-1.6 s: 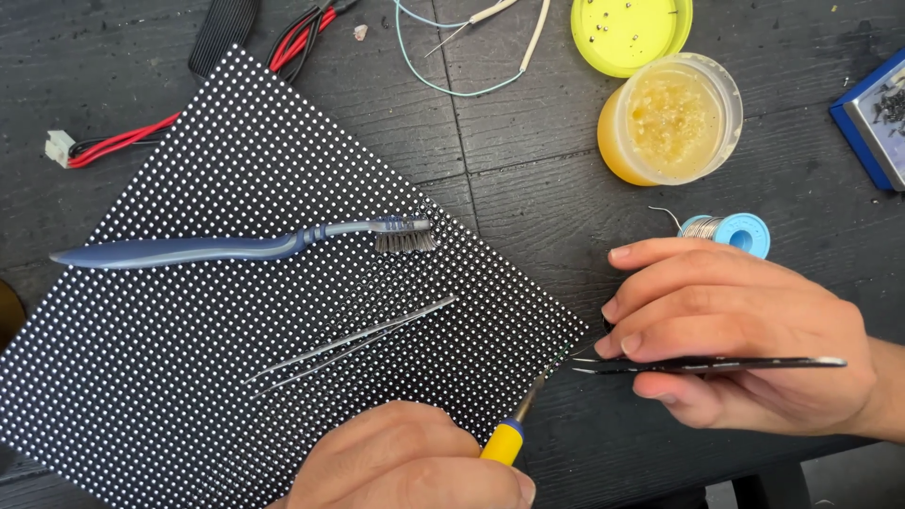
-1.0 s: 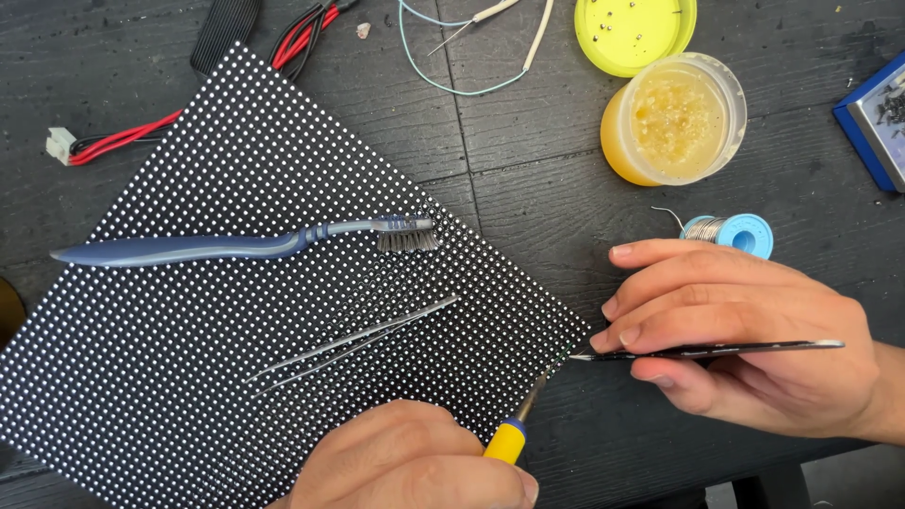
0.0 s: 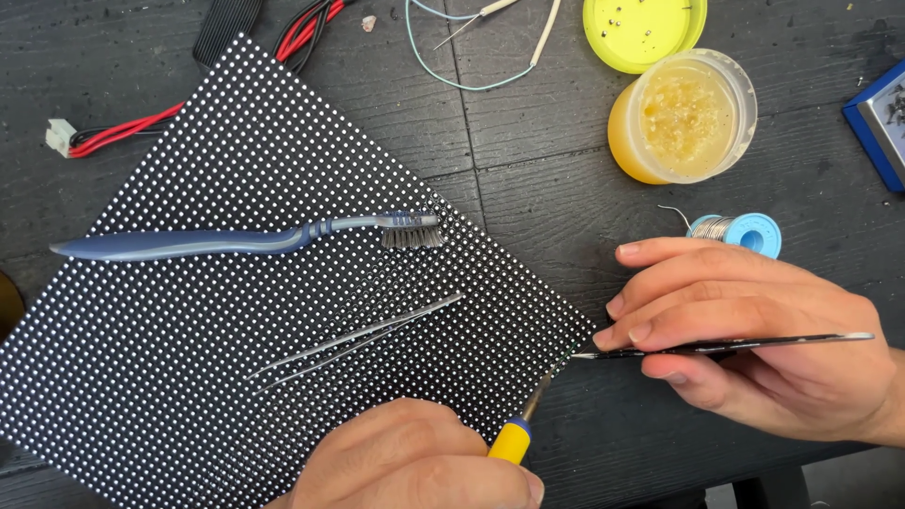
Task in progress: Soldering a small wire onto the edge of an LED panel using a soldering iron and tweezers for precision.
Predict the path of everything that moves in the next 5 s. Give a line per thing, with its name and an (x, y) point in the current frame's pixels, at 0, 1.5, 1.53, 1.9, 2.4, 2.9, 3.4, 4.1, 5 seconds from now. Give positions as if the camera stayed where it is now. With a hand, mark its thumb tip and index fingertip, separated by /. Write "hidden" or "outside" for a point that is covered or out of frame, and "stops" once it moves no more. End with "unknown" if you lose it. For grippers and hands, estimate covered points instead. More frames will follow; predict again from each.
yellow-handled soldering iron: (511, 443) (532, 441) stops
black tweezers: (723, 346) (711, 349) (711, 349) (713, 349) (713, 351) (707, 355) stops
left hand: outside/(537, 496) outside/(554, 483) outside/(554, 481) outside/(549, 483) outside/(545, 484) outside/(545, 489) outside/(548, 482) outside/(545, 481) outside/(550, 486)
right hand: (656, 367)/(639, 339) (646, 371)/(630, 338) stops

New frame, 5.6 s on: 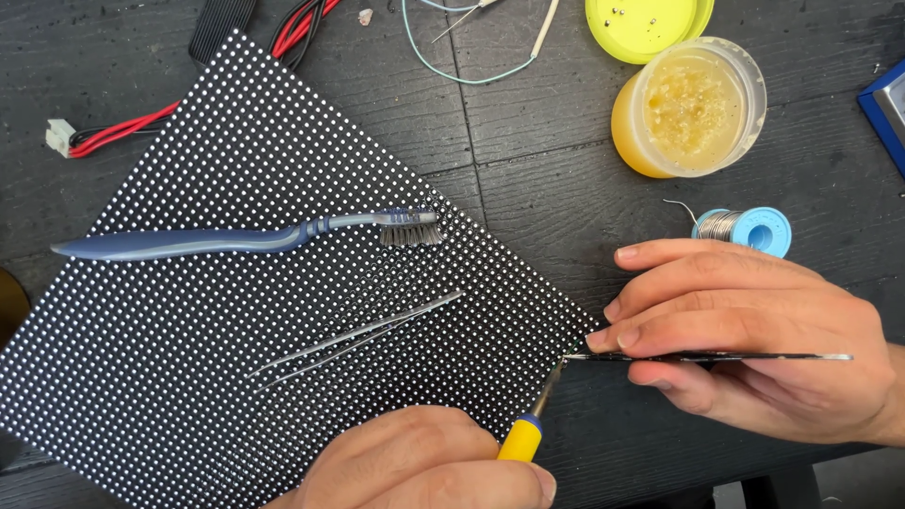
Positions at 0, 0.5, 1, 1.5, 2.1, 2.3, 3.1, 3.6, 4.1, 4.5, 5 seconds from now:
yellow-handled soldering iron: (522, 440) (521, 440) (519, 438) (518, 431) (517, 428) (515, 425) (510, 418) stops
left hand: outside/(546, 486) outside/(546, 484) (506, 508)/(543, 489) outside/(534, 480) (474, 503)/(532, 471) (476, 489)/(530, 471) (485, 485)/(508, 463) (467, 474)/(508, 463) (458, 487)/(495, 481) (448, 497)/(468, 505) (474, 493)/(468, 495)

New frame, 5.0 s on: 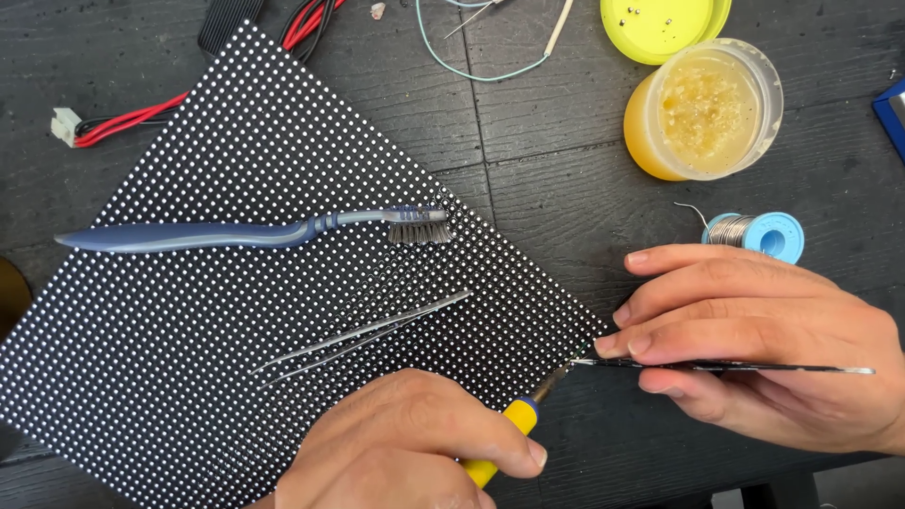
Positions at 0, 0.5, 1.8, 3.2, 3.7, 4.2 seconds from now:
black tweezers: (723, 366) (723, 364) hidden (731, 368) (726, 368) (761, 379)
left hand: (487, 494)/(480, 496) (498, 479)/(469, 496) (473, 480)/(503, 477) (456, 487)/(488, 498) (457, 480)/(482, 507) outside

